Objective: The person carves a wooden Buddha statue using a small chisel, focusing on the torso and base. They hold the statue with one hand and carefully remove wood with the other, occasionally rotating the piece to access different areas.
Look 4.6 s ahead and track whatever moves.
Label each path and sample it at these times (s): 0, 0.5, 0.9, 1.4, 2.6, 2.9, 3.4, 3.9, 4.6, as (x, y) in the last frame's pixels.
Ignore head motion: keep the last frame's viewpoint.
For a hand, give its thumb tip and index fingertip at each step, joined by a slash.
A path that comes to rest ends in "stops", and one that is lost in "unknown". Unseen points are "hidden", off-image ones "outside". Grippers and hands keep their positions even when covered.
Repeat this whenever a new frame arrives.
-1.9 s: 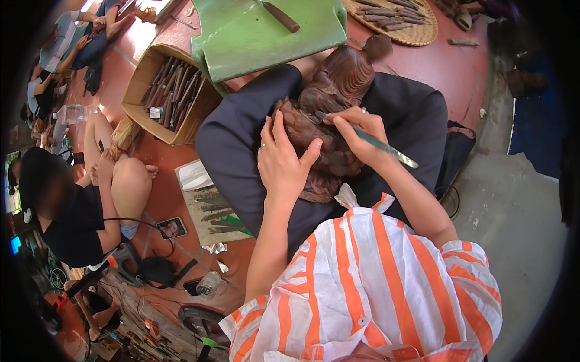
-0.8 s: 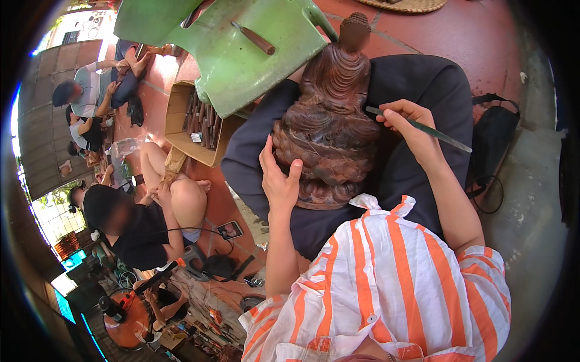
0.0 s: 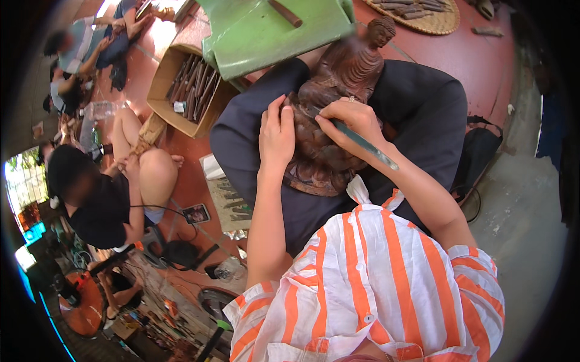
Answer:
flat metal chisel: (358, 140) (365, 138) (370, 131) (361, 135) (369, 132) (423, 135) (357, 179) (359, 146) (357, 141)
left hand: (285, 107)/(282, 97) (292, 107)/(286, 96) (294, 106)/(287, 96) (294, 106)/(287, 96) (297, 103)/(289, 95) (284, 110)/(276, 99) (334, 152)/(349, 157) (399, 178)/(390, 167) (414, 187)/(392, 176)
right hand: (324, 120)/(328, 117) (331, 120)/(337, 121) (332, 116)/(335, 115) (328, 114)/(332, 113) (337, 116)/(340, 116) (374, 108)/(378, 121) (362, 176)/(361, 168) (340, 134)/(343, 124) (332, 121)/(336, 118)

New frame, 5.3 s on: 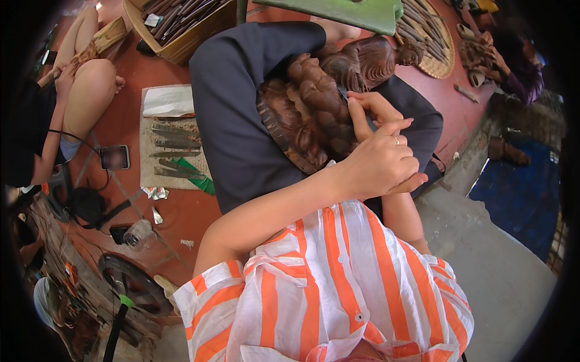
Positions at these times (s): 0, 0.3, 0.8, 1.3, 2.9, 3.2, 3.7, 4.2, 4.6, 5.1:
left hand: (422, 181)/(400, 171) (419, 180)/(398, 172) (424, 177)/(403, 168) (413, 181)/(394, 171) (417, 183)/(398, 173) (421, 183)/(401, 175) (412, 186)/(394, 177) (423, 183)/(402, 174) (418, 187)/(399, 177) (417, 189)/(398, 177)
right hand: (353, 106)/(356, 105) (350, 102)/(354, 100) (350, 102)/(353, 99) (350, 98)/(355, 96) (347, 96)/(353, 95) (349, 106)/(355, 107) (347, 97)/(352, 98) (348, 99)/(355, 96) (350, 104)/(356, 106) (348, 97)/(355, 100)

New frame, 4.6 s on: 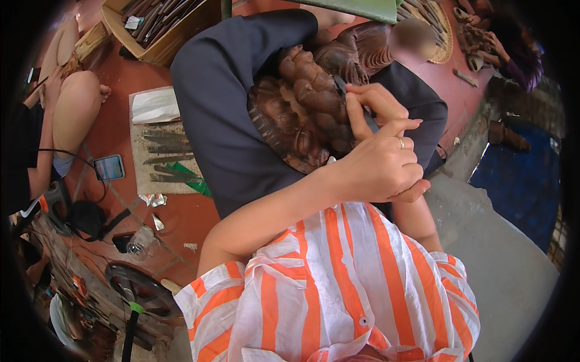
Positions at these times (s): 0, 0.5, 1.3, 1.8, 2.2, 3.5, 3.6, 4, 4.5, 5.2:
flat metal chisel: (372, 123) (374, 120) (372, 120) (371, 123) (375, 123) (361, 163) (354, 151) (356, 131) stops
left hand: (426, 188)/(405, 177) (424, 190)/(404, 177) (422, 190)/(402, 178) (427, 188)/(405, 178) (430, 180)/(409, 172) (352, 178)/(382, 130) (366, 218)/(387, 183) (390, 208)/(369, 183) (390, 196)/(364, 181) (387, 192)/(371, 183)
right hand: (351, 100)/(358, 101) (350, 93)/(357, 96) (348, 94)/(356, 97) (348, 98)/(355, 98) (348, 101)/(355, 99) (345, 109)/(352, 102) (333, 110)/(343, 102) (334, 96)/(339, 91) (339, 95)/(340, 90) (343, 94)/(345, 93)

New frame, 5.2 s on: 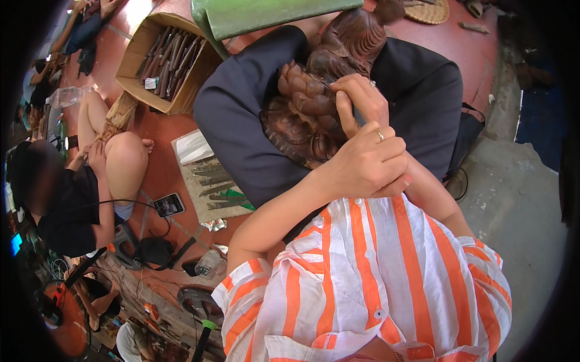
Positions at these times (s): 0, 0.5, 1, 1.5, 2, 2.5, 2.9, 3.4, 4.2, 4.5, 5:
dark wooden Buddha statue: (325, 87) (325, 87) (325, 87) (325, 87) (325, 87) (325, 87) (322, 83) (310, 80) (315, 99) (307, 105) (320, 99)
flat metal chisel: (360, 121) (360, 121) (368, 122) (408, 151) (176, 169) hidden hidden hidden hidden hidden hidden
left hand: (407, 174)/(389, 169) (406, 174)/(389, 168) (416, 177)/(400, 167) (371, 188)/(373, 142) (156, 165)/(171, 158) (206, 178)/(207, 177) (191, 117)/(179, 106) (282, 43)/(277, 52) (278, 109)/(273, 97) (279, 137)/(270, 123) (315, 149)/(285, 136)
right hand: (341, 93)/(341, 92) (338, 91)/(340, 93) (346, 95)/(351, 96) (380, 150)/(390, 161) (360, 160)/(354, 145) (368, 111)/(362, 127) (371, 101)/(370, 91) (360, 86)/(361, 88) (347, 75)/(346, 82) (326, 73)/(327, 77) (330, 63)/(328, 67)

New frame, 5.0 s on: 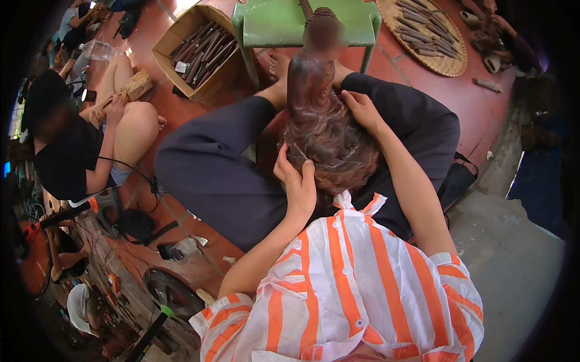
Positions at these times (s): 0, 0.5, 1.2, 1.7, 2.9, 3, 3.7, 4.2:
dark wooden Buddha statue: (324, 122) (334, 122) (322, 120) (303, 112) (269, 113) (266, 114) (272, 115) (271, 117)
left hand: (308, 163)/(285, 146) (334, 168)/(294, 142) (321, 171)/(290, 122) (316, 144)/(279, 106) (235, 97)/(241, 96) (234, 100)/(238, 97) (245, 100)/(241, 96) (244, 102)/(241, 97)
right hand: (340, 92)/(339, 96) (348, 91)/(346, 94) (345, 88)/(343, 93) (340, 86)/(341, 95) (337, 92)/(322, 107) (331, 94)/(318, 108) (324, 112)/(322, 120) (323, 115)/(322, 118)

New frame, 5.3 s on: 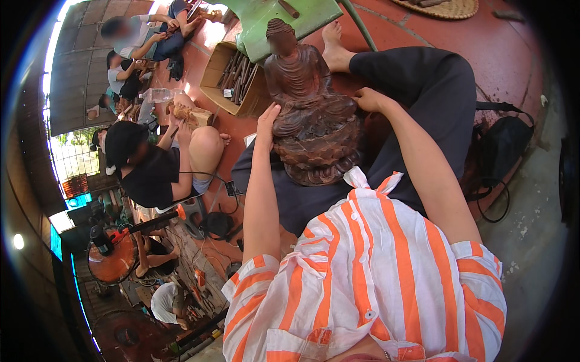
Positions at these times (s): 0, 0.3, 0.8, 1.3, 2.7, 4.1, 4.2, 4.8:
dark wooden Buddha statue: (311, 112) (312, 110) (314, 109) (316, 109) (335, 112) (338, 98) (340, 100) (348, 106)
left hand: (277, 106)/(279, 102) (278, 105)/(279, 102) (281, 103)/(281, 100) (283, 102)/(285, 97) (311, 122)/(306, 114) (255, 193)/(258, 190) (257, 194)/(261, 192) (298, 168)/(293, 176)
right hand: (350, 98)/(353, 101) (349, 98)/(355, 102) (352, 99)/(358, 101) (356, 96)/(364, 97) (361, 79)/(364, 89) (365, 63)/(365, 57) (366, 63)/(367, 57) (401, 51)/(393, 52)

